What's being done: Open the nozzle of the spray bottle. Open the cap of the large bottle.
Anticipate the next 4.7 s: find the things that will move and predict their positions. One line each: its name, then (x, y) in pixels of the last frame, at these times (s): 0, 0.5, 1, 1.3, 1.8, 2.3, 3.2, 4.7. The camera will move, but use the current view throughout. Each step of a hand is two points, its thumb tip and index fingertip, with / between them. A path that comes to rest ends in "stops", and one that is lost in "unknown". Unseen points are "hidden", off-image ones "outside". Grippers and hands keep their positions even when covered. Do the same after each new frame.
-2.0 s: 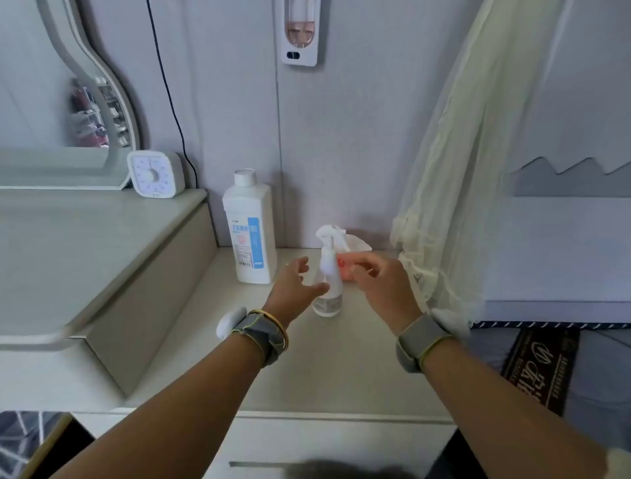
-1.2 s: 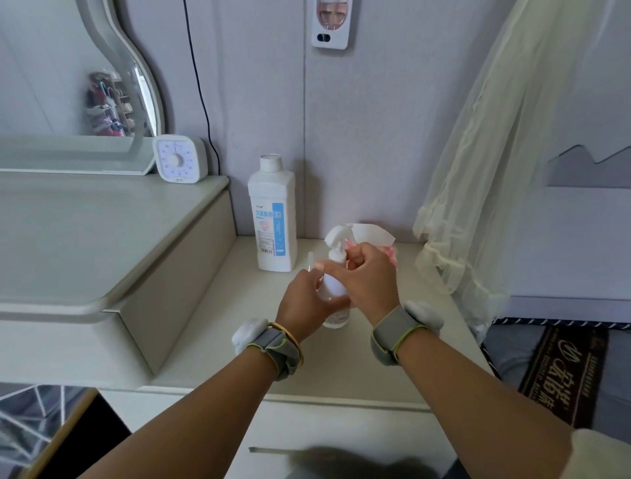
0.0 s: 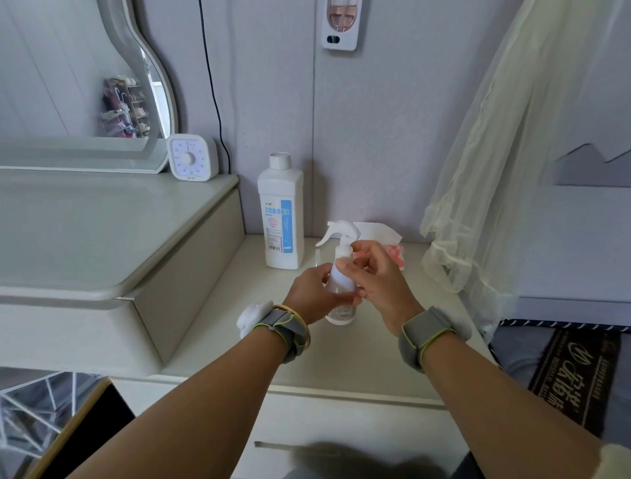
white trigger spray nozzle: (342, 235) (347, 236) (343, 233) (343, 235) (350, 233) (363, 193) (367, 284) (364, 314)
small white spray bottle body: (341, 290) (341, 291) (341, 290) (341, 290) (340, 291) (341, 288) (331, 278) (338, 284)
left hand: (361, 296)/(349, 276) (359, 295)/(350, 273) (359, 295)/(350, 272) (359, 295)/(349, 271) (358, 294)/(347, 274) (361, 295)/(345, 274) (346, 288)/(329, 271) (303, 213)/(266, 208)
right hand: (337, 260)/(343, 246) (334, 277)/(346, 246) (330, 275)/(338, 244) (330, 269)/(336, 245) (334, 258)/(347, 246) (351, 213)/(349, 206) (358, 295)/(357, 272) (379, 308)/(367, 293)

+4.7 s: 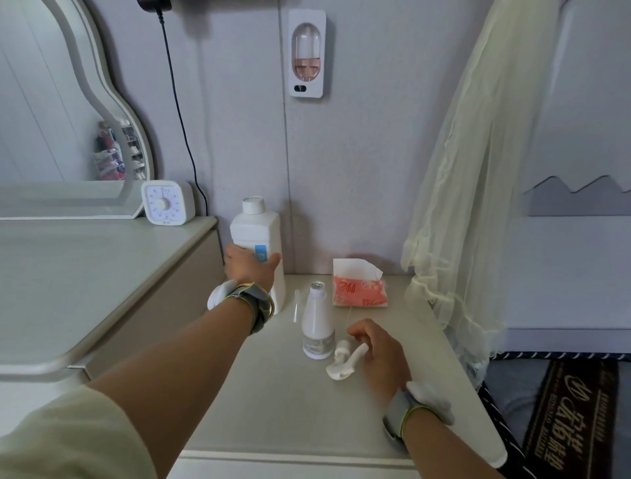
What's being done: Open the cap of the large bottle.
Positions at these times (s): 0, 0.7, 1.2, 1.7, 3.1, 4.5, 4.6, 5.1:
large white bottle with blue label: (258, 260) (248, 299) (243, 311) (243, 313) (249, 311) (253, 307) (253, 306) (257, 301)
white screw cap: (253, 205) (240, 229) (236, 232) (233, 234) (241, 233) (368, 282) (379, 305) (377, 348)
left hand: (280, 253)/(242, 250) (270, 295)/(233, 280) (278, 307)/(231, 286) (273, 308)/(233, 285) (275, 311)/(239, 283) (276, 307)/(233, 283) (277, 306)/(234, 284) (280, 303)/(237, 279)
right hand: (362, 351)/(349, 335) (369, 299)/(354, 290) (216, 232)/(247, 210) (224, 223)/(248, 217) (227, 241)/(259, 203) (357, 276)/(361, 263) (364, 296)/(366, 290) (371, 341)/(376, 334)

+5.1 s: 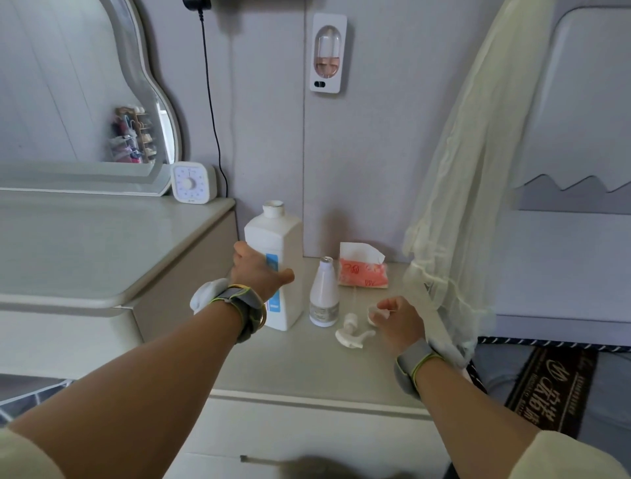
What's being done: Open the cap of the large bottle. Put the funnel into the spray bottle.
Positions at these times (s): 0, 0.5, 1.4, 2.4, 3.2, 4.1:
large white bottle with blue label: (274, 269) (275, 267) (280, 260) (277, 246) (265, 252) (266, 241)
left hand: (293, 274)/(256, 251) (294, 271)/(257, 250) (303, 256)/(273, 242) (291, 265)/(270, 237) (291, 246)/(254, 241) (305, 275)/(311, 266)
right hand: (371, 313)/(376, 309) (311, 272)/(324, 262) (319, 274)/(333, 272) (323, 273)/(336, 272) stops

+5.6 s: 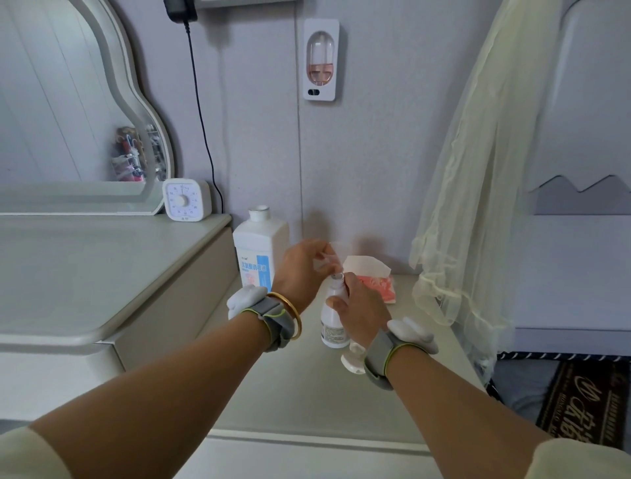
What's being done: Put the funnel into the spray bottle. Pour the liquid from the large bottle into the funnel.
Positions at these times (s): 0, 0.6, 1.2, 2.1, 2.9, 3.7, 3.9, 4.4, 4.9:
large white bottle with blue label: (261, 259) (261, 259) (261, 259) (262, 265) (269, 270) (281, 262) (279, 261) (280, 252) (276, 254)
small clear plastic funnel: (330, 259) (337, 270) (337, 266) stops
left hand: (338, 264)/(335, 264) (344, 280)/(340, 266) (342, 283)/(336, 255) (294, 257)/(229, 247) (294, 259)/(259, 253) (306, 265)/(277, 249) (302, 266)/(273, 250) (300, 268)/(279, 234) (297, 271)/(282, 236)
right hand: (331, 291)/(338, 284) (331, 291)/(338, 284) (330, 290)/(339, 285) (331, 294)/(343, 293) (312, 265)/(343, 239) (310, 268)/(331, 251) (311, 268)/(330, 251) (318, 264)/(334, 253) (317, 265)/(334, 254)

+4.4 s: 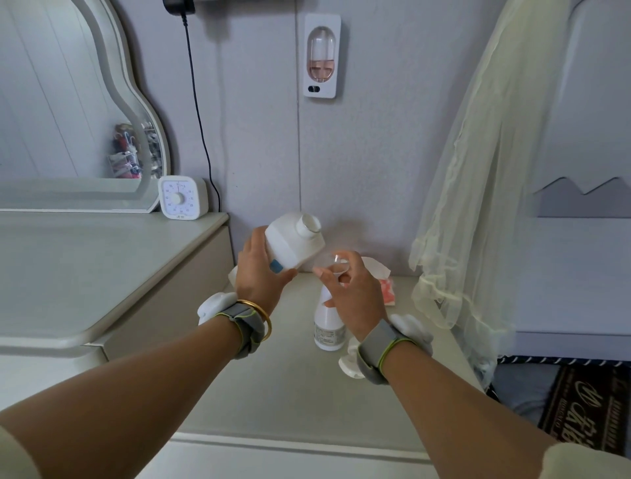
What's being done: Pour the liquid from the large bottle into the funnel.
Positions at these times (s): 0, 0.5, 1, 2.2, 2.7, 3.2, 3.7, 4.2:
left hand: (298, 268)/(276, 234) (294, 271)/(279, 235) (290, 275)/(281, 236) (286, 268)/(282, 227) (284, 268)/(283, 226) stops

